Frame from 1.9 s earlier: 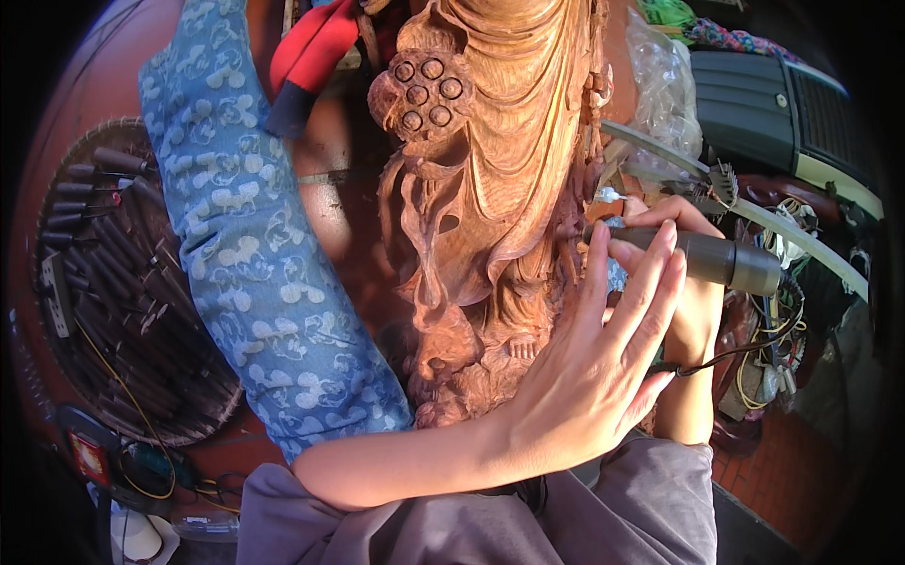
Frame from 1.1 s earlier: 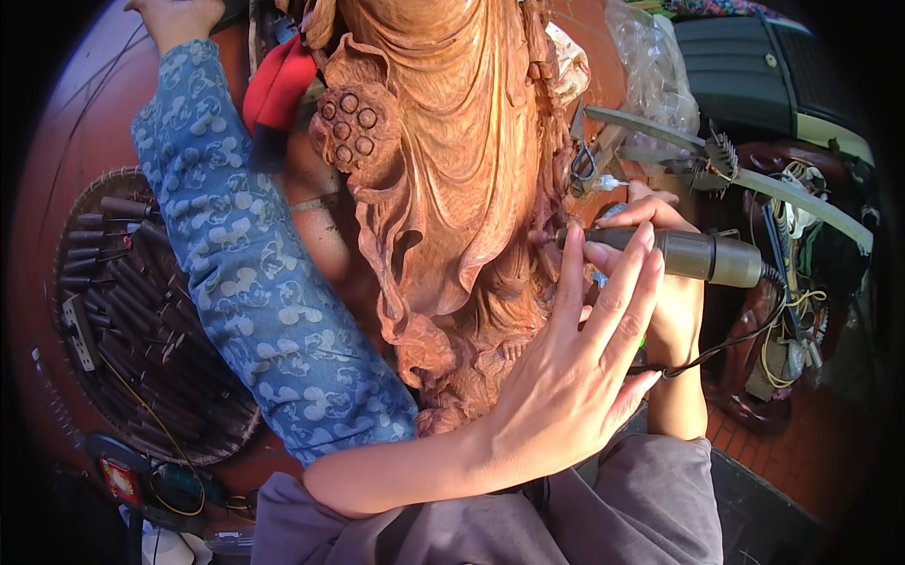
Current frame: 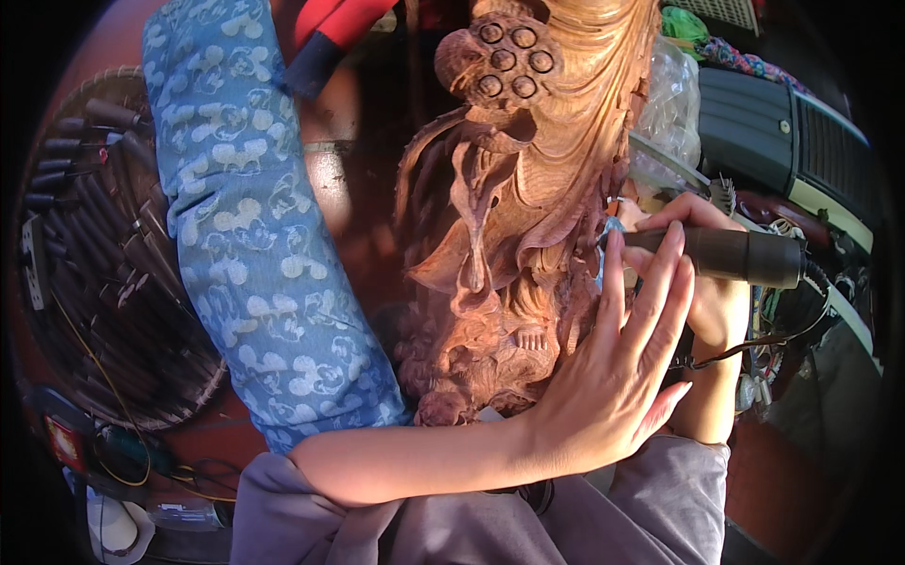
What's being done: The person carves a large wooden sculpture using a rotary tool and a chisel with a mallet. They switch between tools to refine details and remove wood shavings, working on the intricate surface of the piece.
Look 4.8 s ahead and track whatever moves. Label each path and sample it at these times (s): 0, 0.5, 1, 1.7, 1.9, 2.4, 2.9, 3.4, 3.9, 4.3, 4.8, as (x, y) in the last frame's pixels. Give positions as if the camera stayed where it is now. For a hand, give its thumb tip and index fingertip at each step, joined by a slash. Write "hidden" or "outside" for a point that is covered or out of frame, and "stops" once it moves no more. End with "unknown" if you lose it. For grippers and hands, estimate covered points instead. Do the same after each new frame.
dark olive corded rotary carving tool: (710, 250) (707, 269) (709, 273) (712, 276) (708, 262) (698, 304) (711, 289) (692, 266) (690, 257) (686, 259) (679, 269)
left hand: (669, 388)/(680, 264) (674, 408)/(676, 281) (677, 411)/(682, 284) (681, 410)/(685, 276) (683, 395)/(678, 258) (677, 430)/(665, 286) (670, 406)/(699, 280) (671, 377)/(681, 254) (669, 369)/(681, 247) (673, 365)/(681, 248) (662, 372)/(677, 259)
right hand: (626, 252)/(649, 230) (625, 272)/(651, 248) (625, 274)/(655, 248) (628, 270)/(654, 246) (625, 253)/(650, 232) (631, 280)/(651, 263) (640, 262)/(667, 248) (634, 244)/(651, 235) (632, 235)/(648, 221) (639, 235)/(646, 227) (637, 241)/(642, 232)

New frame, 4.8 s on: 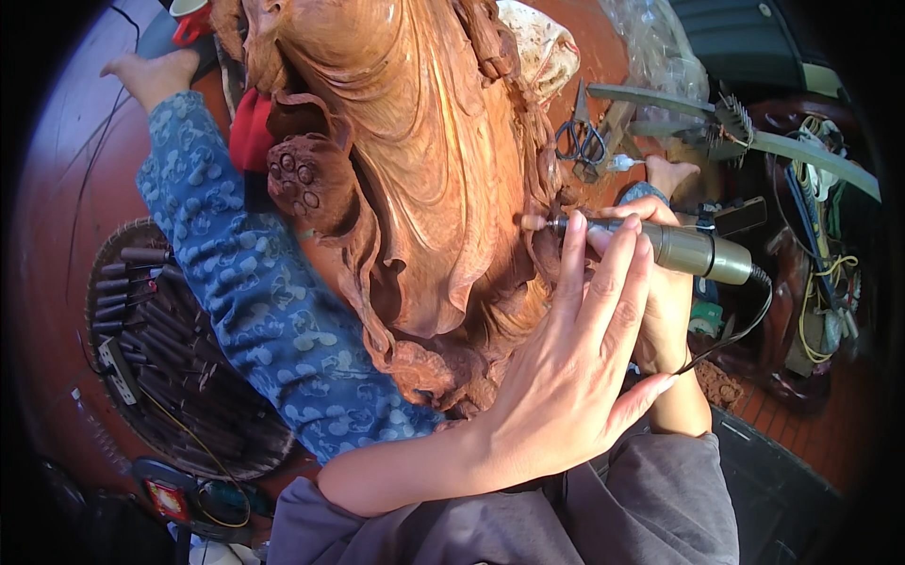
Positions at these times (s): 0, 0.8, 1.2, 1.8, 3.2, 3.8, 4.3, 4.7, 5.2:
dark olive corded rotary carving tool: (656, 244) (652, 260) (651, 247) (656, 261) (658, 197) (654, 187) (659, 155) (660, 167) (665, 196)
left hand: (661, 374)/(638, 239) (651, 382)/(636, 252) (650, 385)/(635, 251) (648, 402)/(632, 257) (683, 372)/(621, 205) (688, 386)/(615, 212) (691, 321)/(608, 154) (687, 335)/(612, 174) (678, 339)/(619, 190)
right hand: (596, 228)/(609, 213) (596, 245)/(608, 226) (594, 239)/(609, 221) (597, 248)/(613, 227) (594, 194)/(605, 181) (587, 202)/(607, 184) (597, 156)/(610, 139) (595, 176)/(608, 159) (616, 187)/(610, 171)

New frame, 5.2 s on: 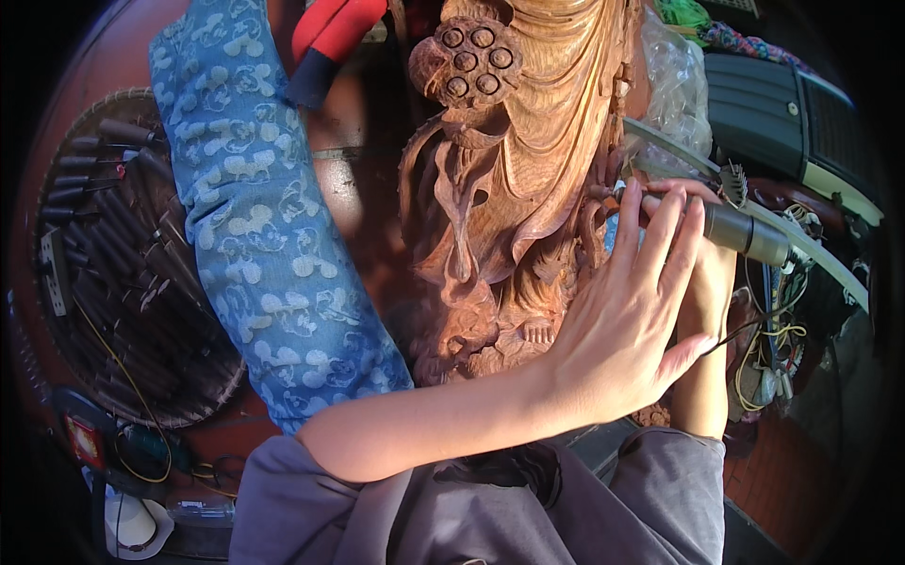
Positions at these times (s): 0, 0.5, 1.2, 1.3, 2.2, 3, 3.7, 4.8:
dark olive corded rotary carving tool: (706, 220) (705, 226) (698, 241) (699, 254) (697, 264) (707, 235) (710, 229) (708, 247)
left hand: (690, 335)/(687, 202) (689, 340)/(688, 209) (681, 354)/(687, 224) (676, 365)/(688, 233) (671, 378)/(685, 239) (690, 380)/(680, 218) (692, 384)/(671, 216) (693, 412)/(673, 247)
right hand: (665, 201)/(656, 188) (655, 211)/(656, 195) (655, 226)/(653, 206) (653, 230)/(653, 213) (652, 238)/(657, 216) (658, 216)/(659, 198) (652, 222)/(655, 198) (647, 247)/(656, 222)

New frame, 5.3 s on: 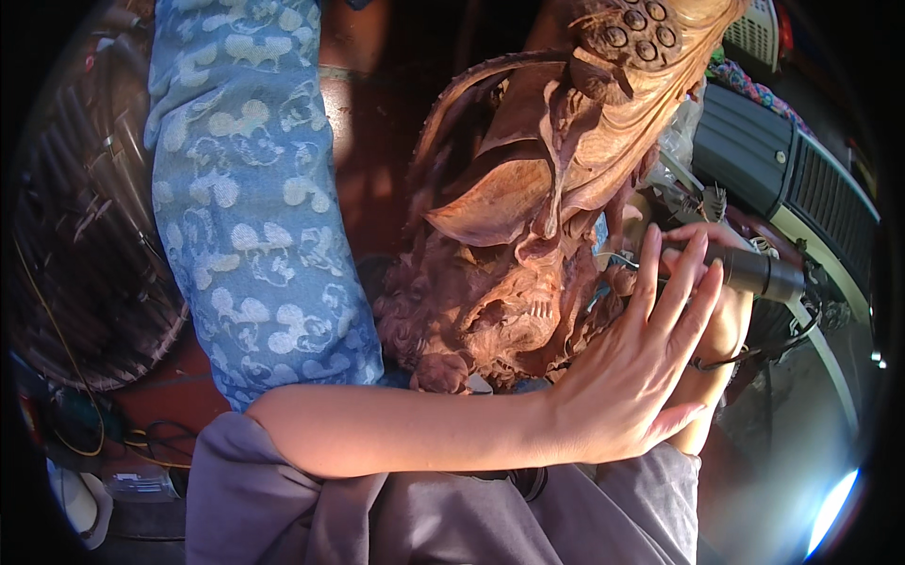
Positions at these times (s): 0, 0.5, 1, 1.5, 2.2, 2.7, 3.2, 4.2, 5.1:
dark olive corded rotary carving tool: (723, 266) (722, 277) (698, 388) (587, 422) (537, 446) (572, 409) (547, 432) (543, 365) (542, 358)
left hand: (689, 399)/(708, 261) (679, 411)/(708, 277) (617, 478)/(686, 412) (493, 431)/(510, 421) (482, 423)/(482, 408) (491, 254)/(511, 197) (493, 383)/(538, 359) (513, 280)/(567, 268) (470, 245)/(537, 229)
right hand: (672, 252)/(670, 237) (668, 261)/(670, 242) (663, 390)/(679, 352) (555, 402)/(584, 392) (515, 431)/(548, 418) (549, 407)/(580, 395) (523, 410)/(558, 402) (553, 479)/(561, 445) (596, 437)/(585, 388)

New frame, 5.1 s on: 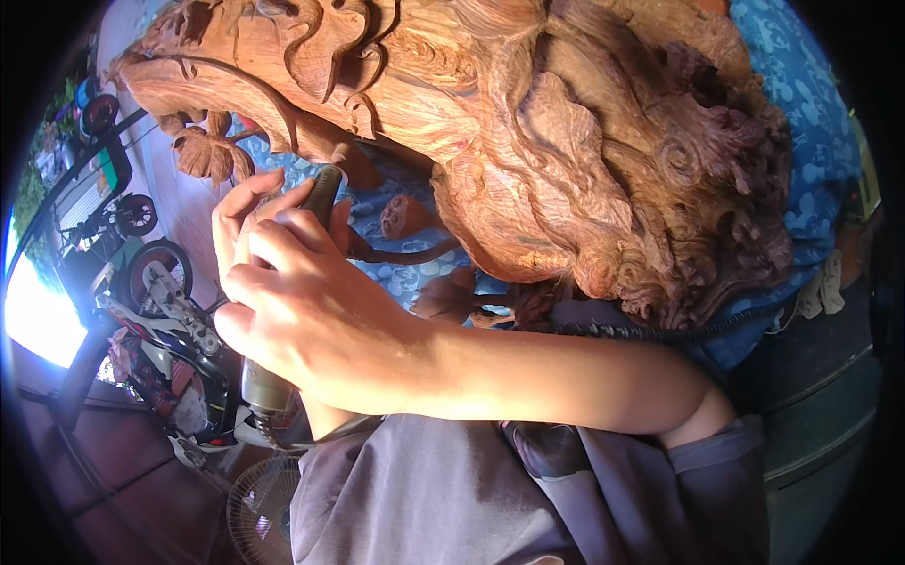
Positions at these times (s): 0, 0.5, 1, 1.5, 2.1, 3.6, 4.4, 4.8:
dark olive corded rotary carving tool: (293, 282) (397, 360) (478, 383) (426, 360) (400, 272) (397, 277) (418, 344) (499, 416)
left hand: (340, 206)/(313, 184) (417, 283)/(373, 273) (479, 338)/(430, 324) (435, 322)/(357, 278) (435, 294)/(345, 223) (428, 292)/(343, 216) (408, 365)/(373, 311) (449, 364)/(494, 350)
right hand: (259, 328)/(268, 301) (377, 415)/(376, 402) (467, 381)/(459, 347) (440, 317)/(410, 289) (404, 262)/(383, 209) (397, 251)/(363, 215) (428, 341)/(391, 318) (500, 399)/(459, 406)

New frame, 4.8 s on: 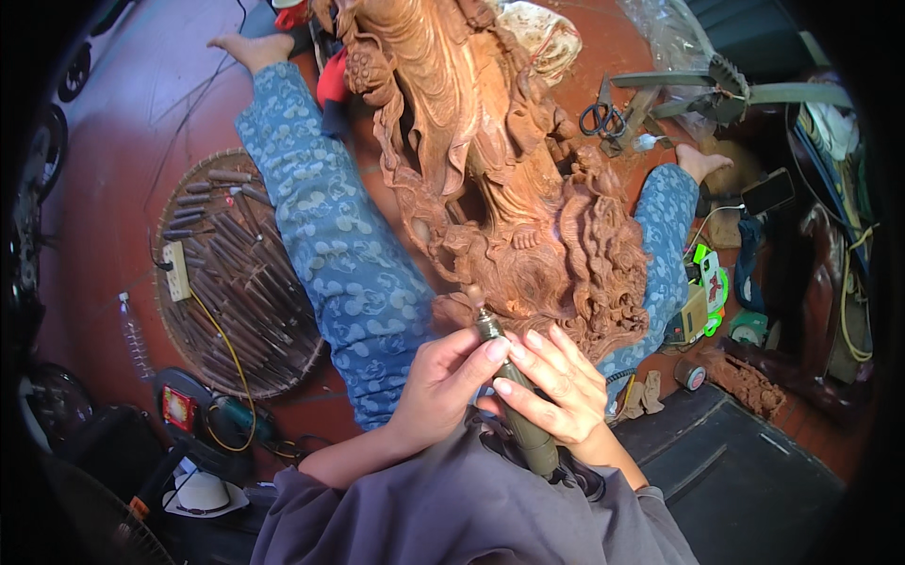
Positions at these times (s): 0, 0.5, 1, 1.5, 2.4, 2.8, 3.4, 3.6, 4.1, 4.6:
dark olive corded rotary carving tool: (516, 391) (509, 402) (526, 415) (543, 413) (571, 380) (715, 350) (704, 362) (667, 364) (744, 199) (730, 393)
left hand: (491, 344)/(512, 343) (488, 362)/(504, 363) (505, 369)/(517, 370) (531, 375)/(540, 378) (545, 373)/(545, 347) (529, 340)/(524, 310) (539, 349)/(538, 338) (563, 367)/(561, 361) (505, 330)/(508, 312) (513, 314)/(511, 301)
right hand: (497, 393)/(492, 380) (685, 343)/(689, 344) (670, 329)/(683, 330) (675, 321)/(686, 325) (586, 404)/(558, 391) (711, 361)/(700, 344) (709, 374)/(690, 360) (685, 373)/(653, 367) (739, 222)/(757, 215) (728, 386)/(720, 390)

